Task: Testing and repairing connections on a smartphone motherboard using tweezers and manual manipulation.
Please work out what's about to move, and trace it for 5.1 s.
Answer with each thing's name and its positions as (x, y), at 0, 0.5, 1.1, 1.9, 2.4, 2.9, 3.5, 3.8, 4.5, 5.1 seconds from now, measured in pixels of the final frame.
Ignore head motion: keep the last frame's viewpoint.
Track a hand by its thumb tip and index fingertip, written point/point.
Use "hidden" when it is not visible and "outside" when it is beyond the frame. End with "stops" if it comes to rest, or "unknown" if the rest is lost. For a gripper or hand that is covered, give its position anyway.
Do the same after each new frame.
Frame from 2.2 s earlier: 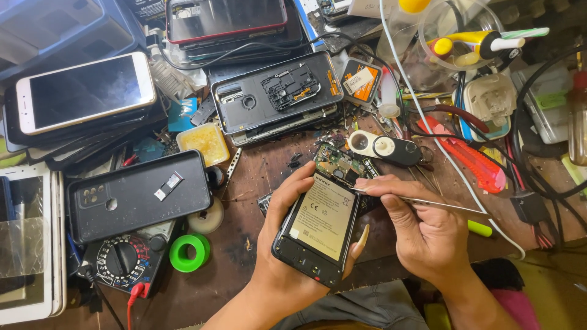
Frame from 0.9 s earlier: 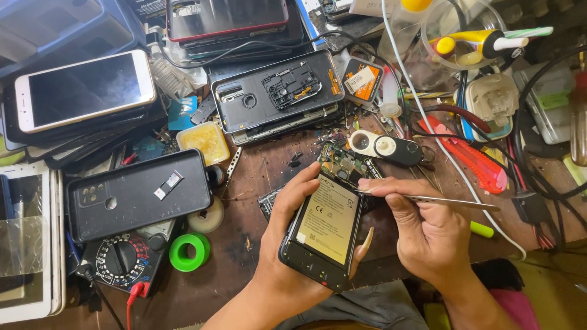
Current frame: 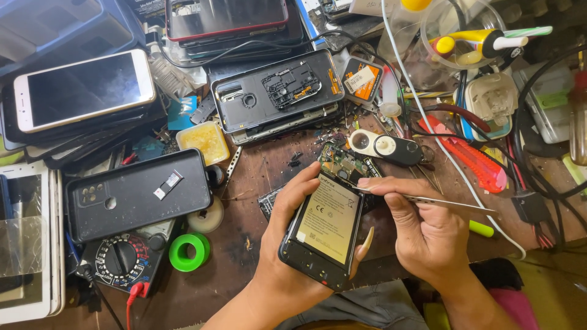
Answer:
opened smartphone with exposed battery and motherboard: (326, 217) (334, 220) (333, 220) (336, 220) (326, 216) (321, 214) (316, 210) (317, 211) (319, 213) (321, 215)
metal tweezers with perforated handle: (425, 200) (431, 198) (436, 197) (431, 202) (438, 195) (435, 200) (438, 199) (438, 201) (427, 213) (421, 205)
left hand: (361, 243)/(315, 183) (366, 250)/(323, 189) (366, 247)/(323, 188) (367, 250)/(325, 189) (363, 243)/(317, 180) (357, 239)/(312, 179) (352, 235)/(304, 170) (350, 239)/(304, 172) (355, 235)/(307, 176) (356, 239)/(309, 177)
right hand: (392, 191)/(372, 189) (395, 191)/(375, 193) (399, 190)/(381, 195) (396, 192)/(375, 192) (404, 189)/(385, 194) (399, 193)/(379, 194) (404, 194)/(384, 191) (401, 197)/(381, 196) (394, 201)/(375, 190) (388, 192)/(369, 184)

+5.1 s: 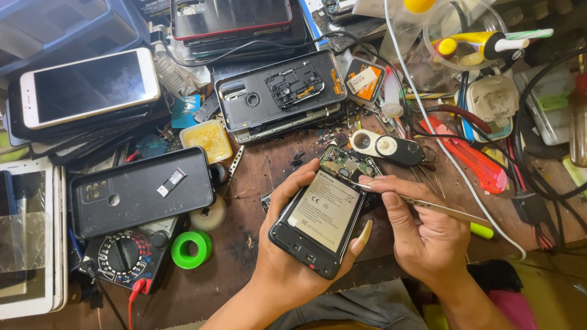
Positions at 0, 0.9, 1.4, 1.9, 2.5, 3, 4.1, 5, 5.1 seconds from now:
opened smartphone with exposed battery and motherboard: (323, 213) (326, 214) (322, 212) (324, 213) (323, 213) (324, 214) (308, 185) stops
metal tweezers with perforated handle: (422, 204) (417, 210) (409, 222) (408, 218) (412, 213) (407, 214) (454, 186) (379, 168) (381, 168)
left hand: (358, 237)/(312, 175) (360, 237)/(316, 178) (357, 238)/(311, 176) (356, 240)/(314, 178) (358, 237)/(313, 178) (360, 237)/(315, 178) (330, 216)/(296, 146) (313, 201)/(292, 149) (315, 199)/(292, 148)
right hand: (390, 191)/(371, 183) (381, 197)/(369, 185) (373, 206)/(358, 200) (374, 200)/(357, 196) (379, 202)/(364, 191) (373, 200)/(362, 189) (414, 164)/(396, 157) (353, 166)/(352, 134) (353, 166)/(352, 131)

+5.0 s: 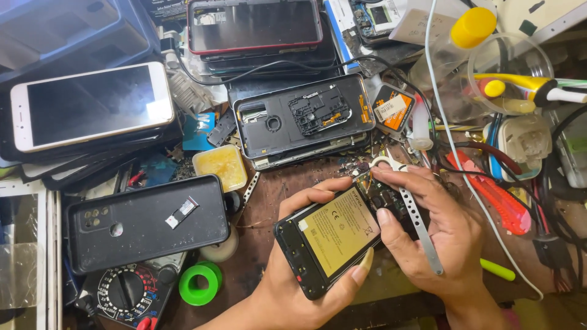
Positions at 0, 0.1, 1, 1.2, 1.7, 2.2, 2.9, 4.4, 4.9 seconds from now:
opened smartphone with exposed battery and motherboard: (339, 230) (339, 229) (335, 239) (336, 242) (343, 243) stops
metal tweezers with perforated handle: (415, 216) (416, 216) (457, 266) (464, 259) (446, 255) (444, 255) (440, 252) (442, 249) (436, 255)
left hand: (357, 267)/(329, 201) (358, 264)/(328, 199) (360, 275)/(325, 202) (362, 274)/(323, 205) (377, 280)/(330, 207) (378, 279)/(328, 209) (379, 284)/(330, 209) (372, 278)/(328, 206) (380, 284)/(330, 210)
right hand: (384, 210)/(384, 175) (384, 209)/(384, 172) (423, 240)/(412, 218) (429, 233)/(409, 220) (412, 234)/(394, 217) (407, 234)/(392, 217) (403, 227)/(388, 216) (407, 232)/(393, 218) (399, 232)/(384, 222)

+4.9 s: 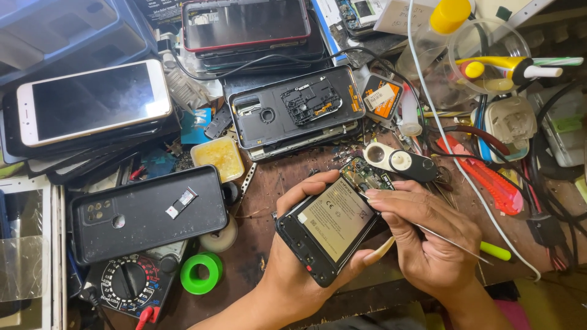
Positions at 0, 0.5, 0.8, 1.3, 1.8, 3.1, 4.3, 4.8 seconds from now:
metal tweezers with perforated handle: (426, 230) (443, 231) (437, 232) (445, 239) (452, 238) (442, 247) (441, 251) (451, 238)
left hand: (371, 258)/(321, 189) (368, 255)/(321, 187) (368, 255)/(321, 187) (366, 254)/(320, 187) (368, 256)/(322, 189) (365, 252)/(319, 188) (360, 250)/(315, 185) (368, 258)/(320, 186)
right hand: (390, 210)/(375, 202) (405, 211)/(388, 204) (400, 211)/(384, 200) (400, 220)/(386, 213) (406, 216)/(391, 207) (399, 225)/(383, 220) (397, 228)/(382, 221) (415, 219)/(400, 205)

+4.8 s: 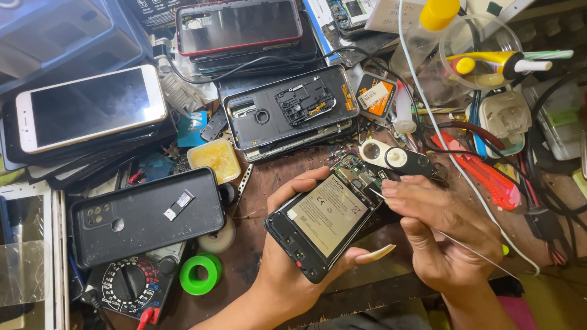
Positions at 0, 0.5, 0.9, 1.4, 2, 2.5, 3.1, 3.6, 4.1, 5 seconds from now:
opened smartphone with exposed battery and motherboard: (327, 216) (327, 217) (324, 215) (322, 211) (324, 215) (322, 220) (339, 241) (333, 228) (331, 222) (319, 206)
metal tweezers with perforated handle: (442, 234) (437, 233) (432, 243) (444, 244) (428, 249) (468, 243) (419, 216) (416, 213) (414, 209) (463, 216)
left hand: (360, 256)/(312, 185) (365, 260)/(312, 189) (356, 255)/(309, 189) (354, 253)/(304, 183) (355, 256)/(307, 189) (360, 269)/(302, 184) (377, 289)/(327, 214) (373, 273)/(320, 200) (369, 275)/(313, 194) (346, 248)/(295, 186)
right hand: (406, 216)/(392, 203) (397, 213)/(385, 203) (390, 219)/(374, 214) (400, 224)/(383, 215) (386, 225)/(372, 215) (432, 223)/(418, 204) (386, 216)/(388, 169) (382, 203)/(379, 166) (384, 200)/(375, 164) (437, 196)/(441, 165)

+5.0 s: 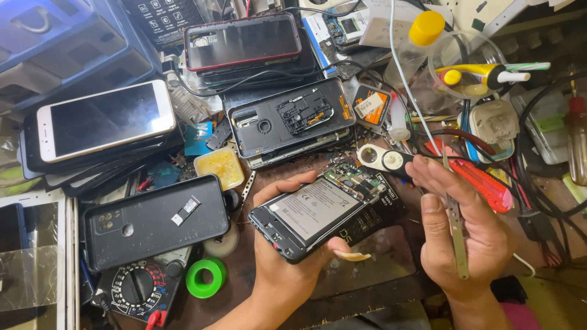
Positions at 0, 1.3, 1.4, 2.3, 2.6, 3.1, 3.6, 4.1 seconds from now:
opened smartphone with exposed battery and motherboard: (317, 207) (326, 224) (324, 222) (328, 228) (331, 230) (327, 223) (316, 208) (319, 214)
metal tweezers with perforated handle: (454, 215) (422, 213) (421, 212) (419, 205) (421, 203) (470, 215) hidden hidden
left hand: (343, 245)/(295, 189) (359, 251)/(316, 193) (358, 253)/(312, 191) (365, 265)/(319, 194) (373, 270)/(322, 197) (370, 268)/(311, 193) (351, 246)/(300, 183) (358, 253)/(303, 186)
right hand: (429, 197)/(432, 168) (372, 211)/(369, 196) (376, 204)/(368, 194) (382, 194)/(366, 189) (382, 193)/(367, 190) (434, 202)/(417, 192) (440, 200)/(443, 201) (434, 181)/(435, 171)

